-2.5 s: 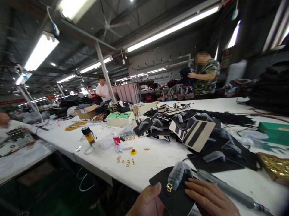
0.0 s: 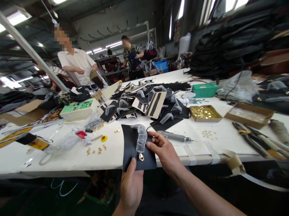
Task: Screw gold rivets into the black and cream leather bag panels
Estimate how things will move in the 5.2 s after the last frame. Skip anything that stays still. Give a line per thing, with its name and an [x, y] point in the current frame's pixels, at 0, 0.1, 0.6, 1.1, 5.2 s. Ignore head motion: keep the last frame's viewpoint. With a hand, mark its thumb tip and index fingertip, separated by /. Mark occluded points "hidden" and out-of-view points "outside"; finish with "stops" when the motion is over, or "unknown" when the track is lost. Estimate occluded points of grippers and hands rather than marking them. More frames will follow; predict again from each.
left hand: [131, 157]/[129, 144] [126, 157]/[129, 143] [133, 140]/[135, 134] [136, 144]/[137, 139] unknown
right hand: [147, 141]/[148, 134] [148, 142]/[149, 136] [152, 136]/[151, 133] [140, 137]/[142, 140] [125, 73]/[125, 73]

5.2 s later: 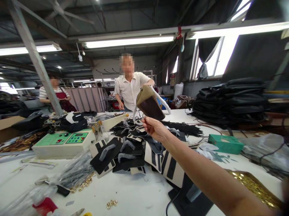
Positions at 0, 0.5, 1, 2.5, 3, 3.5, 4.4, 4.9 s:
brown handbag with white-wrapped handles: [150, 103] [150, 103] [155, 129] outside outside outside outside outside
small zipper pull with metal ring: [142, 118] [157, 155] [185, 178] hidden hidden hidden hidden hidden
right hand: [145, 118]/[145, 118] [160, 149]/[157, 154] [192, 173]/[185, 177] outside unknown

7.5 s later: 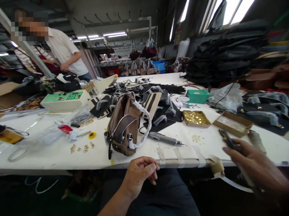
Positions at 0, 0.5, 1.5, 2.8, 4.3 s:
white-handled needle-nose pliers: [237, 155] [138, 181] [146, 194] [146, 193] hidden
small zipper pull with metal ring: hidden [125, 165] [130, 169] [141, 156] [155, 159]
left hand: [156, 165]/[156, 165] [123, 168]/[126, 164] [132, 176]/[137, 173] [141, 159]/[145, 162] [152, 155]/[155, 155]
right hand: [222, 148]/[221, 143] [128, 183]/[136, 188] [164, 209]/[141, 195] [145, 205]/[134, 201] unknown

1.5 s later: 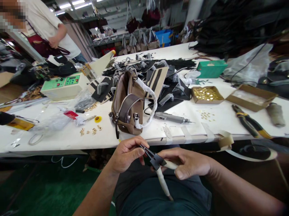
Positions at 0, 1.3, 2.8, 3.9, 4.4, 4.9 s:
brown handbag with white-wrapped handles: [129, 105] [129, 105] [129, 105] [129, 101] [127, 101] [123, 102]
white-handled needle-nose pliers: [159, 166] [158, 164] hidden [226, 119] stops
small zipper pull with metal ring: [140, 145] [151, 133] [164, 136] [134, 121] [128, 119] [126, 119]
left hand: [143, 151]/[148, 148] [151, 136]/[155, 138] [162, 132]/[165, 132] [119, 118]/[117, 104] [122, 111]/[121, 98] [120, 119]/[120, 107]
right hand: [179, 178]/[153, 166] [158, 175]/[146, 172] unknown

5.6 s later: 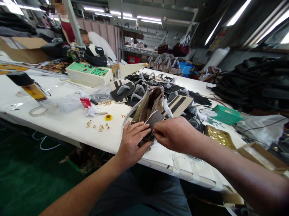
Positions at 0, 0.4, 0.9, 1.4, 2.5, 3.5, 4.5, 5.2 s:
brown handbag with white-wrapped handles: [149, 114] [148, 114] [152, 114] [157, 120] [155, 124] [159, 121] [158, 117] [158, 118]
left hand: [151, 141]/[152, 131] [150, 140]/[152, 130] [151, 134]/[154, 134] [143, 124]/[143, 117] [143, 169]/[159, 167] [147, 129]/[141, 135] [150, 136]/[149, 130] [151, 135]/[152, 132]
right hand: [158, 134]/[162, 137] [154, 132]/[158, 136] [157, 137]/[155, 139] [162, 136]/[160, 140] [161, 136]/[160, 141] [159, 137]/[159, 142] [156, 135]/[157, 139] [156, 135]/[156, 139]

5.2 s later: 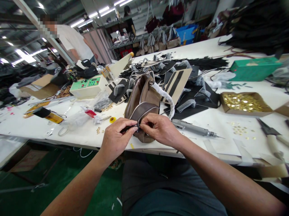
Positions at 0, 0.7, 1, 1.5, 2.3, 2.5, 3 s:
left hand: [136, 127]/[137, 124] [136, 129]/[138, 128] [138, 130]/[139, 126] [139, 130]/[142, 127] [140, 128]/[143, 127] [139, 127]/[143, 126] [138, 125]/[141, 124]

